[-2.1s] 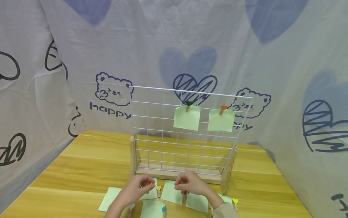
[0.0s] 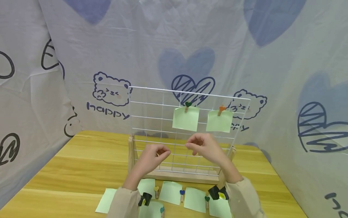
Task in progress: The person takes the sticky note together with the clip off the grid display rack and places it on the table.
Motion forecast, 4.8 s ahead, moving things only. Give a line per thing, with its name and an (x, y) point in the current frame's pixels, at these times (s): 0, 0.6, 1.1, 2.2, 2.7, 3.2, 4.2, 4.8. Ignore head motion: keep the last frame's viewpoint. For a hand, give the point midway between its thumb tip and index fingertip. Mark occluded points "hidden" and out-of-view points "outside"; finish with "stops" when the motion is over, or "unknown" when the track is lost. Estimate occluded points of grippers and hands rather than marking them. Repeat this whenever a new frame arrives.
left hand: (170, 151) (169, 139) (169, 129) (177, 118) (177, 119) (176, 120) (177, 120) (177, 124)
right hand: (184, 143) (184, 127) (186, 117) (185, 104) (185, 104) (185, 103) (186, 105) (194, 103)

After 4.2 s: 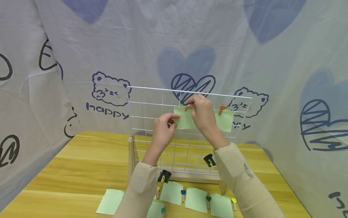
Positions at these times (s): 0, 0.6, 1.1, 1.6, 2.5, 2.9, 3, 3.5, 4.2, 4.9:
light green sticky note: (185, 118) (188, 121) (189, 127) (188, 133) (185, 146) (186, 151) (186, 153) (185, 159) (184, 168) (180, 181)
green heart clip: (188, 105) (194, 104) (199, 110) (201, 116) (202, 133) (203, 139) (203, 141) (204, 150) (206, 159) (204, 173)
left hand: (176, 120) (177, 124) (177, 129) (176, 134) (174, 146) (174, 151) (175, 153) (174, 158) (173, 167) (170, 175)
right hand: (186, 104) (193, 102) (197, 109) (199, 115) (200, 132) (201, 137) (201, 139) (203, 148) (203, 156) (201, 170)

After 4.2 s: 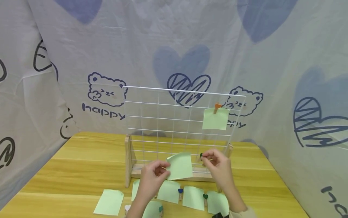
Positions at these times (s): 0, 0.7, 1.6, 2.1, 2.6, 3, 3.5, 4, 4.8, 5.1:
light green sticky note: (180, 167) (177, 180) (175, 193) (176, 201) (176, 209) (177, 209) stops
green heart clip: (202, 157) (200, 171) (198, 194) (200, 206) (197, 213) stops
left hand: (169, 166) (167, 174) (166, 188) (167, 194) (166, 204) (167, 207) (167, 208) (167, 207) (173, 199) (176, 196)
right hand: (199, 154) (198, 168) (195, 190) (197, 200) (196, 207) (196, 209) (195, 210) (195, 210) (195, 204) (197, 196)

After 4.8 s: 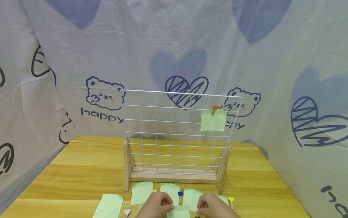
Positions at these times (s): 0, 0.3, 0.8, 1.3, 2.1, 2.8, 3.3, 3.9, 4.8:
left hand: (173, 201) (175, 199) (179, 195) (185, 186) (191, 172) (194, 155) (197, 146) (199, 135) (202, 125)
right hand: (195, 207) (197, 198) (201, 186) (202, 174) (203, 160) (208, 146) (210, 134) (211, 121) (212, 107)

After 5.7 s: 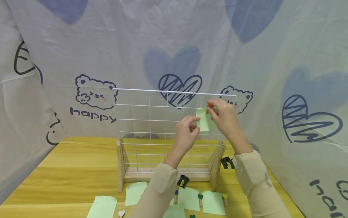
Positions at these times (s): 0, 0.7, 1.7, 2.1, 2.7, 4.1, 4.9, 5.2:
light green sticky note: (205, 120) (204, 120) (207, 120) (206, 121) (206, 123) (206, 141) (204, 153) (205, 158)
orange heart clip: (209, 107) (209, 107) (212, 107) (217, 107) (224, 114) (226, 138) (228, 150) (228, 155)
left hand: (197, 123) (196, 123) (197, 123) (195, 124) (196, 126) (194, 143) (193, 154) (193, 158)
right hand: (205, 106) (205, 105) (209, 106) (213, 106) (219, 114) (221, 137) (223, 148) (223, 153)

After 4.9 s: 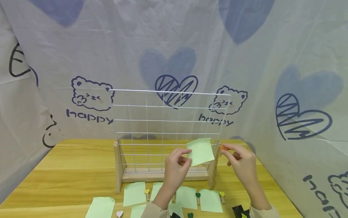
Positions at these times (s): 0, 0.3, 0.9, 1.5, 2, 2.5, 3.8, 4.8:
light green sticky note: (201, 151) (201, 156) (202, 165) (200, 176) (199, 183) (203, 193) (206, 211) (209, 214)
orange heart clip: (223, 148) (224, 153) (222, 163) (222, 174) (223, 184) (224, 194) (227, 212) (225, 216)
left hand: (190, 153) (190, 157) (191, 165) (189, 173) (189, 179) (193, 188) (197, 205) (197, 212)
right hand: (219, 146) (219, 151) (217, 160) (217, 170) (218, 178) (219, 186) (223, 207) (222, 209)

